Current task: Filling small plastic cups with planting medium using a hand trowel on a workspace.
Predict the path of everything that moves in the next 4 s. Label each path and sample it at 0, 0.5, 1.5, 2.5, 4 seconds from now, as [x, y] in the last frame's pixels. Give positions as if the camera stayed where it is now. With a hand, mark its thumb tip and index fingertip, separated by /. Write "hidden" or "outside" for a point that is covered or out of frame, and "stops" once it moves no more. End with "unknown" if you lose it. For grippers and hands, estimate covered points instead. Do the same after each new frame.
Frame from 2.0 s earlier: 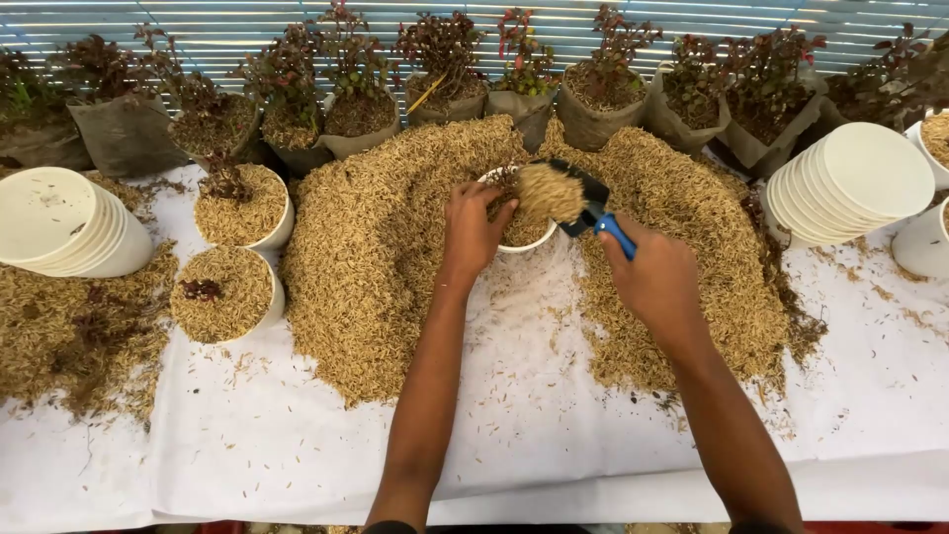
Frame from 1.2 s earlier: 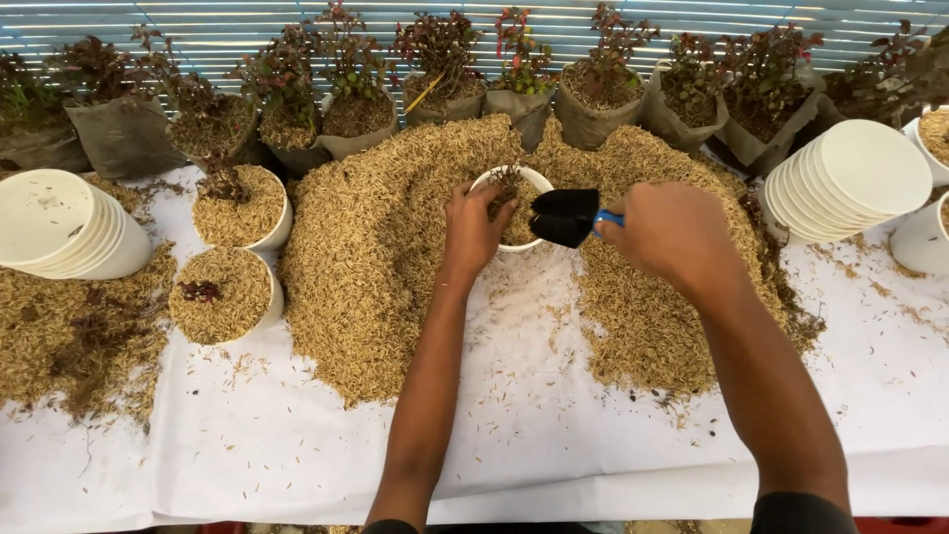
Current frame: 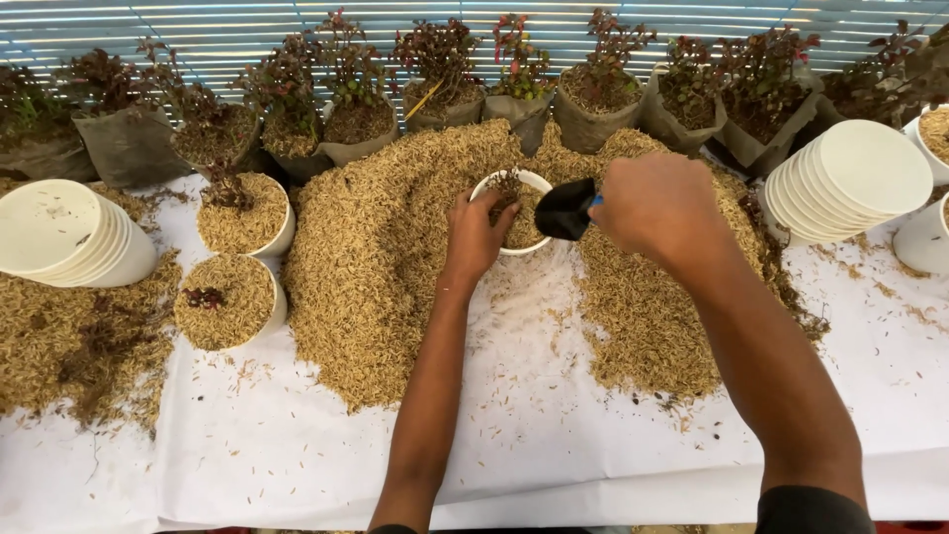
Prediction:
left hand: [515, 209]/[508, 205] [518, 210]/[511, 201] [516, 209]/[510, 199] [516, 209]/[510, 198] [486, 223]/[475, 210]
right hand: [604, 214]/[626, 228] [590, 221]/[623, 236] [597, 226]/[623, 238] [611, 211]/[610, 201] [582, 242]/[592, 240]

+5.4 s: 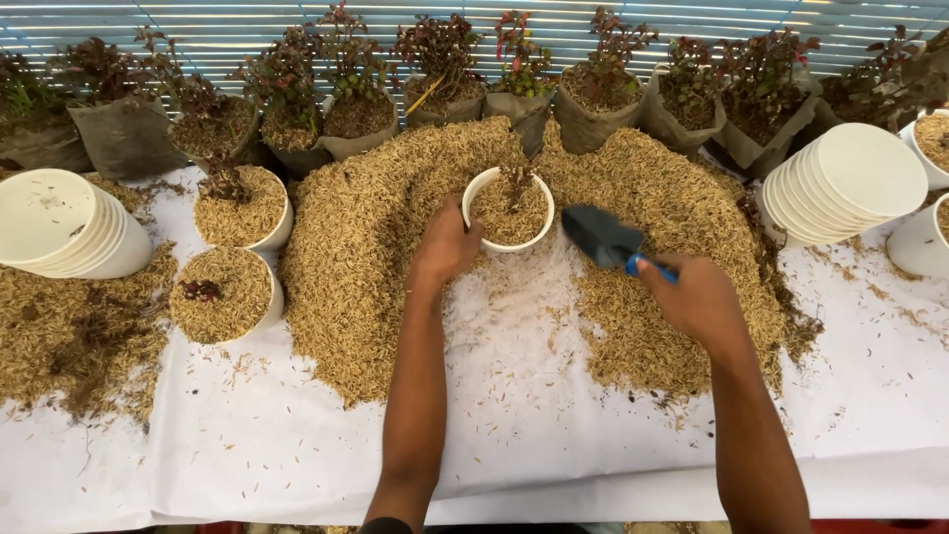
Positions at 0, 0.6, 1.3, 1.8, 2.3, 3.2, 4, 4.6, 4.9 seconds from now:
hand trowel with blue handle: [614, 246] [583, 210] [609, 210] [601, 174] [574, 219] [578, 239] [592, 215] [588, 208] [585, 206]
left hand: [480, 227]/[469, 213] [472, 206]/[478, 186] [475, 220]/[474, 193] [499, 220]/[470, 185] [521, 245]/[482, 181] [518, 252]/[493, 190] [517, 252]/[491, 189] [524, 253]/[488, 186] [527, 250]/[489, 184]
right hand: [636, 271]/[643, 272] [590, 238]/[595, 234] [631, 233]/[634, 225] [620, 211]/[628, 196] [589, 256]/[595, 240] [612, 243]/[618, 245] [623, 228]/[629, 221] [609, 245]/[618, 216] [605, 247]/[615, 216]

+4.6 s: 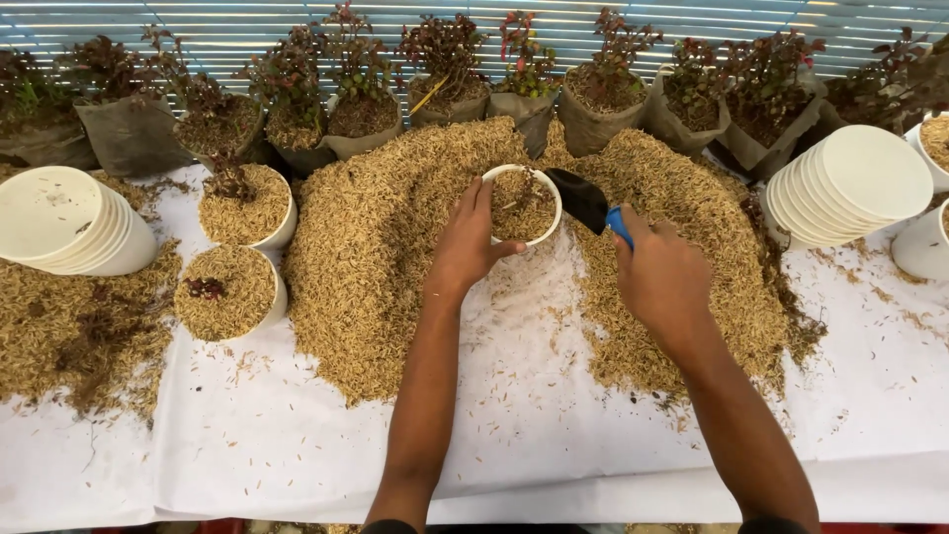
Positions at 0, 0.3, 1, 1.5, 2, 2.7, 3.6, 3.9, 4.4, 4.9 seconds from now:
hand trowel with blue handle: [592, 208] [589, 205] [608, 261] [588, 214] [614, 206] [632, 227] [587, 209] [598, 205] [618, 194] [585, 214]
left hand: [528, 252]/[491, 185] [531, 250]/[493, 183] [480, 207]/[478, 193] [476, 204]/[478, 199] [478, 201]/[482, 200] [486, 213]/[483, 206] [491, 218]/[492, 214] [483, 211]/[484, 211] [476, 198]/[473, 192] [522, 218]/[513, 187]
right hand: [613, 245]/[622, 215] [609, 246]/[619, 216] [637, 287]/[635, 293] [592, 240]/[597, 236] [633, 244]/[635, 238] [642, 264]/[651, 263] [591, 236]/[596, 231] [614, 238]/[612, 236] [635, 238]/[648, 219] [614, 253]/[616, 238]

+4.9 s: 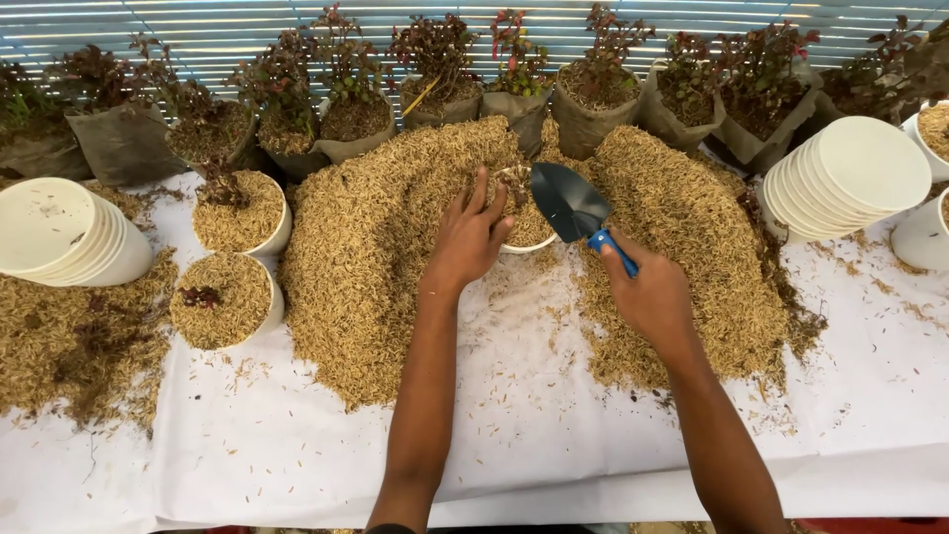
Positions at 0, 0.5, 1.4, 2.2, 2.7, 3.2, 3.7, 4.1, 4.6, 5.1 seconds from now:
hand trowel with blue handle: [578, 215] [614, 240] [582, 232] [616, 216] [613, 195] [602, 194] [573, 218] [567, 218] [567, 224] [570, 240]
left hand: [515, 221]/[505, 189] [522, 227]/[508, 189] [508, 220]/[504, 184] [486, 204]/[487, 193] [480, 208]/[481, 200] stops
right hand: [608, 254]/[610, 239] [632, 283]/[621, 303] [587, 260]/[597, 273] [622, 260]/[634, 253] [614, 247]/[630, 231] [615, 242]/[623, 235] [593, 260]/[597, 248] [594, 259]/[593, 245] [592, 267]/[594, 253] [595, 286]/[595, 272]

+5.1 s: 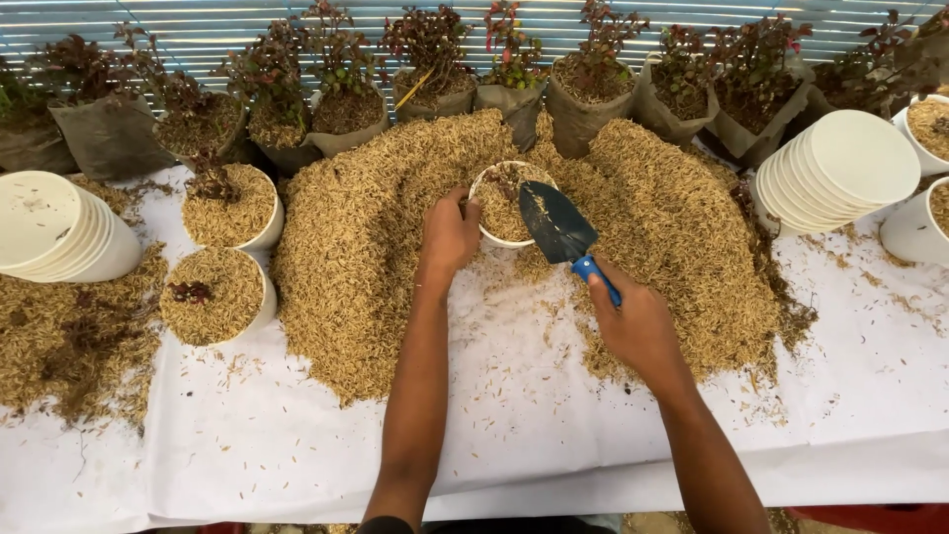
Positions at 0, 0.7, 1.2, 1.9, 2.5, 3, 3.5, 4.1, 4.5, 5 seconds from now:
hand trowel with blue handle: [565, 234] [587, 277] [581, 225] [608, 209] [574, 205] [563, 213] [604, 258] [590, 225] [600, 224] [613, 206]
right hand: [590, 280]/[590, 266] [614, 312]/[613, 322] [589, 257]/[600, 258] [620, 258]/[631, 247] [600, 248]/[600, 236] [586, 256]/[587, 242] [624, 295]/[620, 305] [599, 261]/[612, 291] [608, 261]/[616, 252] [628, 258]/[642, 240]

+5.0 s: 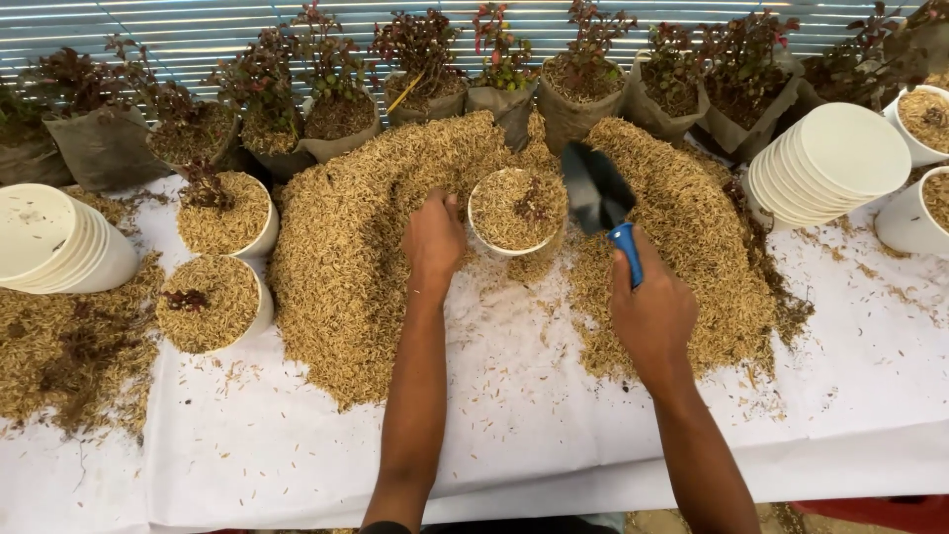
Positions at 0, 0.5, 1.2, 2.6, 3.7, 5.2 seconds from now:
hand trowel with blue handle: [605, 203] [570, 219] [575, 231] [658, 229] [590, 213] [582, 221]
left hand: [453, 203]/[454, 208] [499, 204]/[490, 170] [513, 207]/[491, 165] [505, 259]/[505, 245] [493, 247]/[497, 255] [494, 242]/[497, 249]
right hand: [621, 254]/[634, 237] [596, 264]/[599, 248] [604, 279]/[602, 265] [604, 231]/[602, 210] [538, 219]/[538, 214] [530, 229]/[532, 214]

